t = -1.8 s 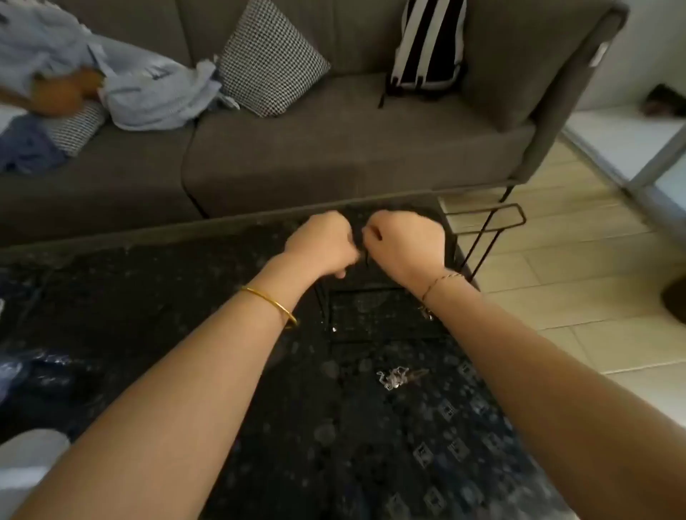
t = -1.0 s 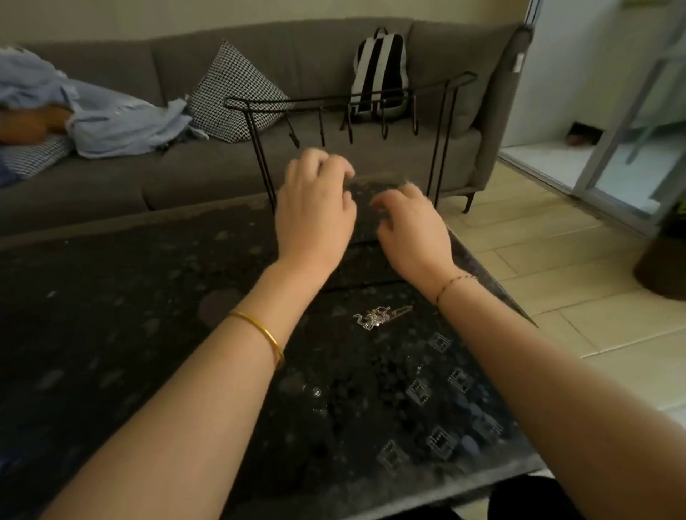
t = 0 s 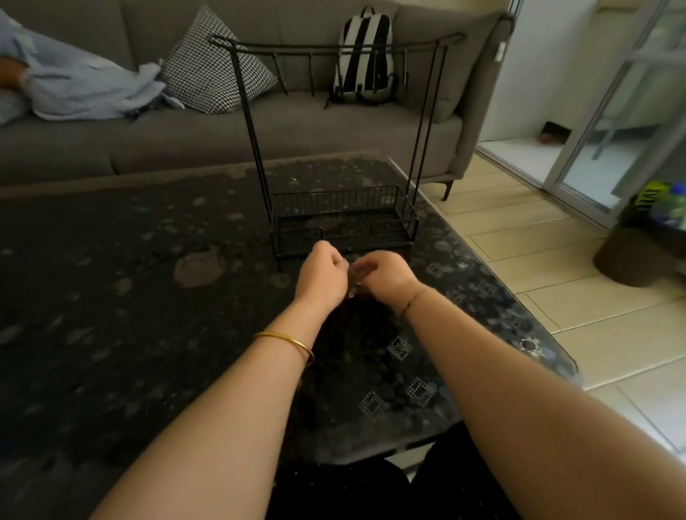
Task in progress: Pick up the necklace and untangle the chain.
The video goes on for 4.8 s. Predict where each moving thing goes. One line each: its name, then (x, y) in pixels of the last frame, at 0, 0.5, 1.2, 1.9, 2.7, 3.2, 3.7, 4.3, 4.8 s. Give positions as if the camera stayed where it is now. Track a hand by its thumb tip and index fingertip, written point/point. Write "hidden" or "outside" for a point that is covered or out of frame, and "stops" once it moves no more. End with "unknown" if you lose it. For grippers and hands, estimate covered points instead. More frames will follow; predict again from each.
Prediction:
thin metal chain necklace with pendants: (353, 283) (339, 258) (365, 294) (373, 309) (357, 305) (360, 302) (358, 281) (363, 274) (355, 267)
left hand: (342, 257)/(342, 263) (319, 237)/(324, 240) (305, 233)/(314, 239) (371, 282)/(376, 275) (292, 244)/(301, 241) (370, 276)/(374, 269) (345, 259)/(358, 263) (340, 254)/(349, 262) (333, 247)/(349, 252)
right hand: (363, 278)/(352, 271) (349, 249)/(349, 254) (356, 269)/(359, 276) (370, 268)/(367, 277) (393, 284)/(395, 284) (371, 247)/(368, 257) (372, 265)/(375, 267) (373, 259)/(374, 258) (365, 269)/(367, 271)

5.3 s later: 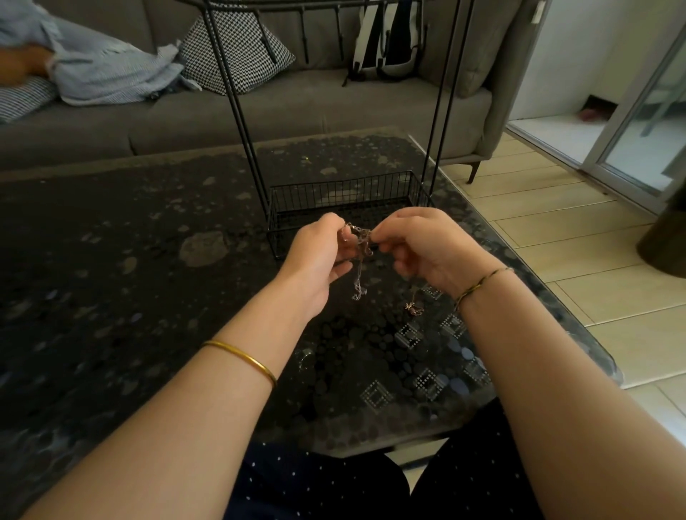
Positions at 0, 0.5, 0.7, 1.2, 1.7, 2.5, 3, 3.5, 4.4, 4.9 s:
thin metal chain necklace with pendants: (363, 249) (366, 240) (362, 239) (349, 247) (367, 288) (357, 286) (359, 287) (354, 288) stops
left hand: (344, 226)/(352, 234) (353, 229)/(348, 227) (344, 227)/(337, 223) (305, 232)/(305, 221) (378, 268)/(389, 253) (359, 241)/(372, 244) (368, 240)/(373, 247) (364, 232)/(373, 236) (357, 242)/(359, 249) (352, 238)/(361, 237)
right hand: (371, 237)/(374, 236) (373, 228)/(374, 229) (373, 228)/(376, 231) (404, 246)/(400, 249) (390, 221)/(378, 214) (386, 235)/(374, 239) (371, 237)/(372, 240) (366, 231)/(367, 230) (360, 242)/(357, 243) (357, 235)/(353, 242)

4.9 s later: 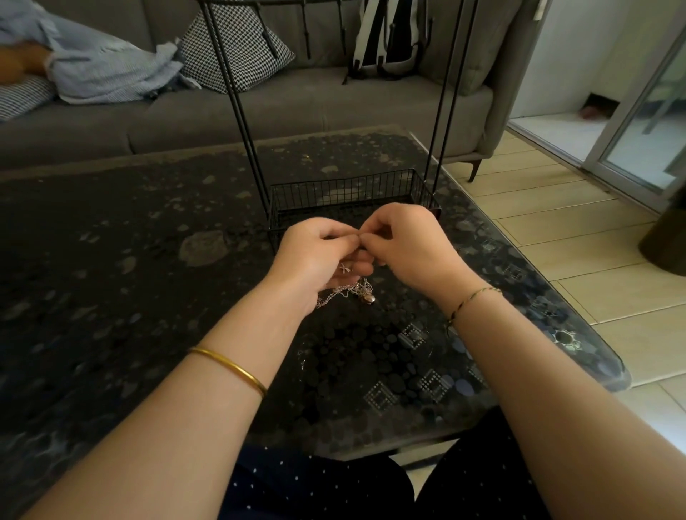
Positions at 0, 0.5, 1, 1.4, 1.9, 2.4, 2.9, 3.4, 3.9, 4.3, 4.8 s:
left hand: (355, 237)/(364, 235) (355, 233)/(363, 233) (350, 231)/(358, 234) (353, 228)/(364, 236) (346, 224)/(359, 233) (347, 230)/(357, 231) (356, 231)/(363, 228) (364, 232)/(373, 222) (364, 232)/(366, 230) (353, 228)/(356, 223) (349, 230)/(356, 222)
right hand: (359, 233)/(356, 241) (366, 230)/(364, 238) (367, 230)/(361, 229) (361, 234)/(361, 240) (357, 237)/(359, 241) (358, 238)/(364, 237) (363, 234)/(369, 229) (375, 229)/(373, 231) (370, 230)/(372, 227) (381, 225)/(378, 226) (369, 232)/(359, 237)

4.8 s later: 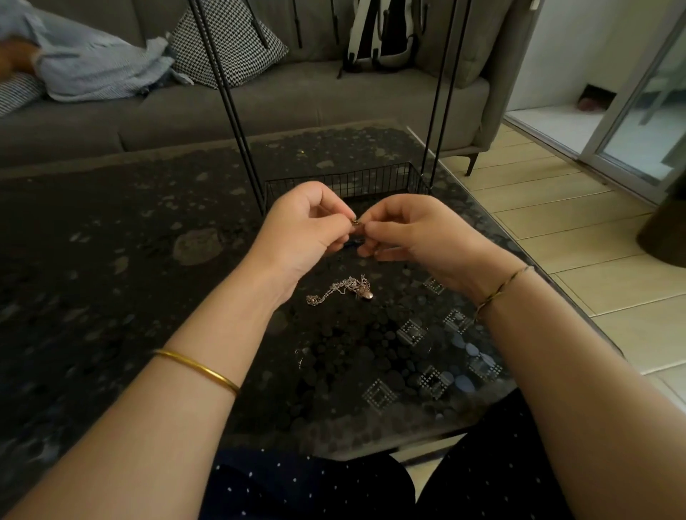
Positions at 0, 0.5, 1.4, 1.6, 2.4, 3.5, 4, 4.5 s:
left hand: (345, 226)/(351, 218) (334, 218)/(345, 210) (350, 213)/(360, 214) (355, 220)/(358, 214) (349, 220)/(352, 206) (351, 231)/(355, 226) (355, 231)/(355, 226) (348, 235)/(354, 233)
right hand: (365, 228)/(355, 232) (371, 223)/(361, 223) (361, 223)/(361, 223) (361, 224)/(361, 222) (359, 222)/(359, 221) (367, 225)/(361, 228) (365, 220)/(357, 222) (353, 215)/(348, 212)

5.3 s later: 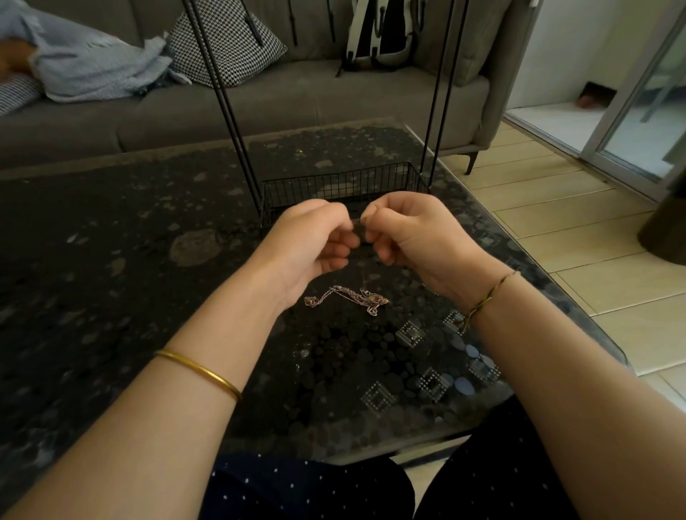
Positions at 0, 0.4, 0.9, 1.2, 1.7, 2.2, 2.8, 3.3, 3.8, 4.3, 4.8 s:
left hand: (349, 226)/(356, 226) (340, 225)/(344, 222) (352, 232)/(366, 226) (347, 228)/(356, 225) (352, 235)/(359, 240) (349, 229)/(357, 229) (352, 232)/(359, 236) (348, 229)/(356, 232) (352, 242)/(366, 240) (353, 225)/(353, 224) (334, 230)/(341, 227)
right hand: (364, 217)/(363, 224) (360, 221)/(361, 223) (376, 213)/(382, 213) (365, 220)/(378, 220) (370, 218)/(379, 216) (364, 227)/(357, 226) (372, 224)/(365, 229) (364, 235)/(364, 253) (386, 223)/(385, 221) (378, 224)/(372, 218) (363, 238)/(360, 242)

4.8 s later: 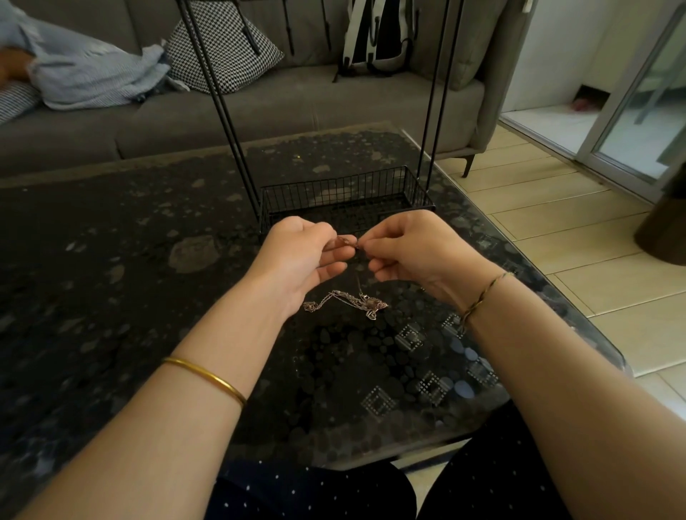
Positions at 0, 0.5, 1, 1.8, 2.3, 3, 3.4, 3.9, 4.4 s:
thin metal chain necklace with pendants: (356, 297) (356, 298) (357, 299) (355, 298) (353, 297) (325, 290) (335, 299) (340, 290) (343, 281)
left hand: (332, 236)/(339, 233) (344, 240)/(351, 233) (360, 254)/(372, 249) (342, 234)/(350, 235) (337, 231)/(343, 229) (296, 212)/(300, 221) (344, 288)/(344, 285) (352, 264)/(347, 271) (334, 260)/(347, 264)
right hand: (361, 243)/(358, 247) (371, 226)/(362, 217) (373, 220)/(368, 212) (371, 241)/(367, 216) (390, 222)/(380, 204) (387, 224)/(390, 243) (405, 199)/(421, 243) (412, 211)/(433, 245) (410, 228)/(411, 264)

